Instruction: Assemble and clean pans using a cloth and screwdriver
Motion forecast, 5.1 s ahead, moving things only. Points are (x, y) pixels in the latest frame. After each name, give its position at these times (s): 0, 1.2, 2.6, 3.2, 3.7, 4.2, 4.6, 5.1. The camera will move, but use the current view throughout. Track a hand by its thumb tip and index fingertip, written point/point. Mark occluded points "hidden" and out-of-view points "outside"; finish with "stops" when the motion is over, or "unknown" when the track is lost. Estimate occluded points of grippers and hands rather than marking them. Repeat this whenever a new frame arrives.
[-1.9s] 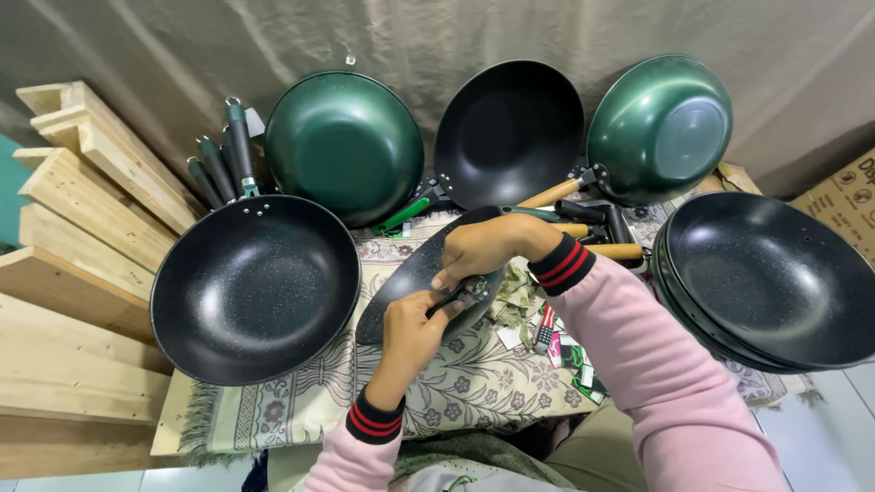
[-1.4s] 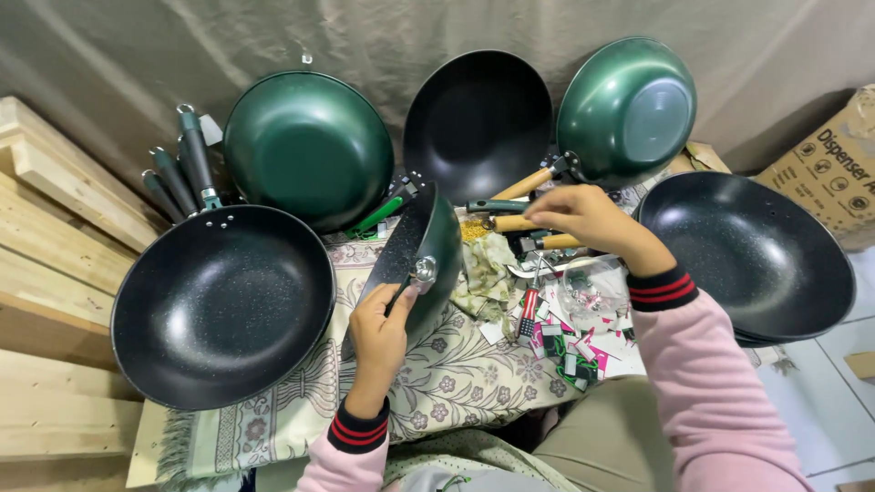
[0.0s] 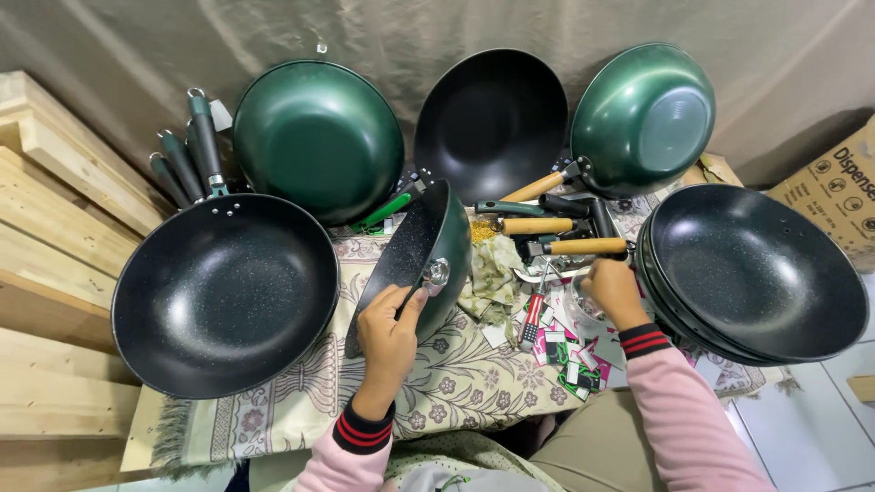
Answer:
right hand: (586, 282)/(590, 279) (439, 293)/(438, 300) (441, 299)/(442, 290) (439, 305)/(437, 296) (442, 301)/(441, 297) stops

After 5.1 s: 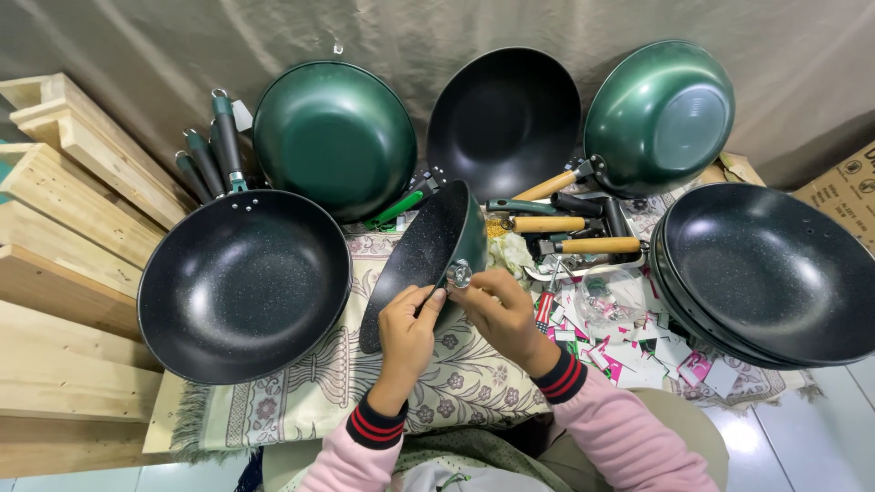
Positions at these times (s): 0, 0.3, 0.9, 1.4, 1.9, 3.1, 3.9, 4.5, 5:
green wok with speckled black interior and bare metal handle bracket: (429, 261) (431, 262) (430, 262) (432, 263) (433, 276) (460, 333) (459, 323) (454, 323) (452, 323)
small metal wrench: hidden (475, 304) (479, 306) (481, 308) (488, 317) hidden hidden hidden hidden
left hand: (438, 287)/(448, 297) (442, 285)/(452, 293) (440, 285)/(450, 291) (446, 289)/(454, 298) (450, 287)/(466, 287) (388, 263)/(386, 251) (378, 270)/(385, 260) (464, 247)/(460, 231) (543, 271)/(539, 264)
right hand: (455, 287)/(454, 289) (454, 290)/(455, 289) (452, 287)/(449, 288) (459, 294)/(464, 294) (462, 300)/(470, 291) (503, 252)/(479, 228) (534, 281)/(526, 260) (572, 256)/(572, 246) (563, 268)/(564, 264)

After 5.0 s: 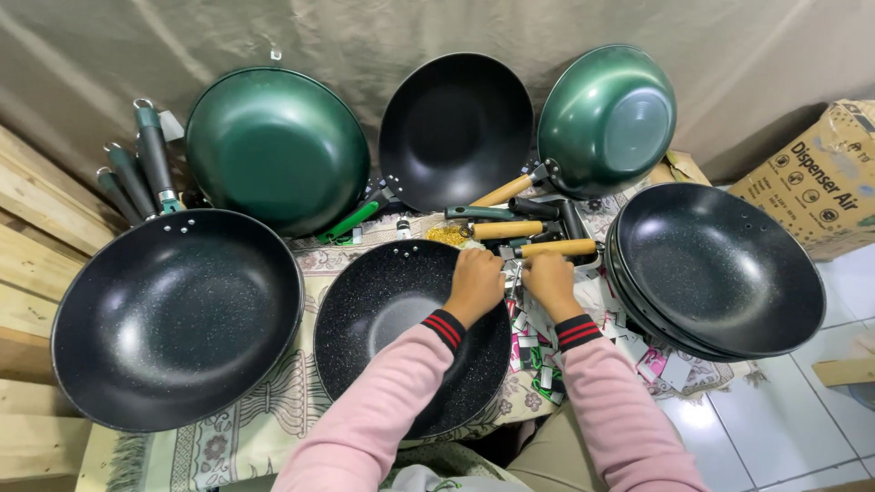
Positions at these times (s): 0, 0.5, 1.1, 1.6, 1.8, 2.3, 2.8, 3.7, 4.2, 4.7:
screwdriver with stars-and-stripes handle: hidden hidden (522, 313) (438, 301) (420, 308) (402, 299) (398, 299) (396, 296) (396, 299) (403, 293)
left hand: (503, 276)/(499, 269) (510, 285)/(506, 277) (525, 331)/(508, 287) (456, 336)/(444, 324) (434, 348)/(422, 328) (419, 330)/(416, 338) (414, 328)/(413, 336) (412, 324)/(412, 331) stops
right hand: (523, 271)/(524, 267) (512, 267)/(521, 268) (530, 246)/(533, 250) (427, 325)/(431, 315) (411, 324)/(418, 322) (399, 308)/(406, 315) (397, 303)/(403, 312) stops

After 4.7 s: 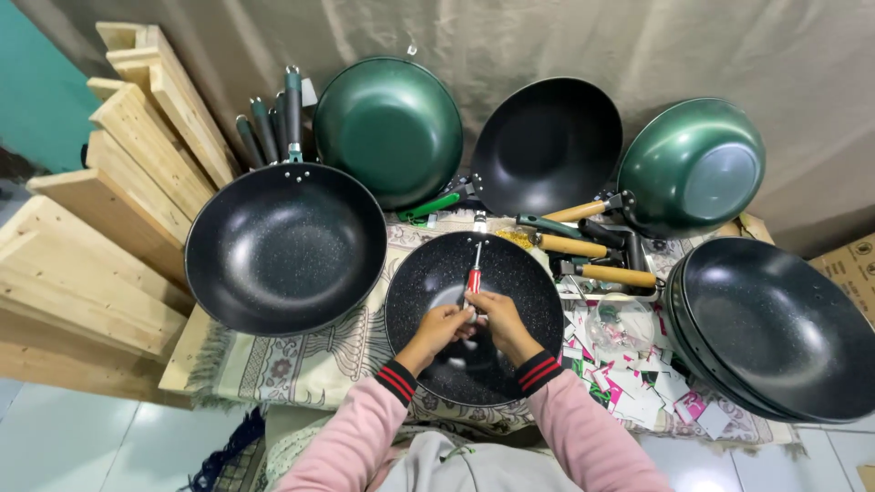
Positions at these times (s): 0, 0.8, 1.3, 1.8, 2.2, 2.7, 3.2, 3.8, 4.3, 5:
left hand: (475, 309)/(473, 318) (477, 314)/(471, 317) (479, 314)/(471, 317) (480, 314)/(471, 318) (478, 313)/(470, 317) (480, 315)/(472, 319) (477, 312)/(464, 310) (477, 314)/(466, 298) stops

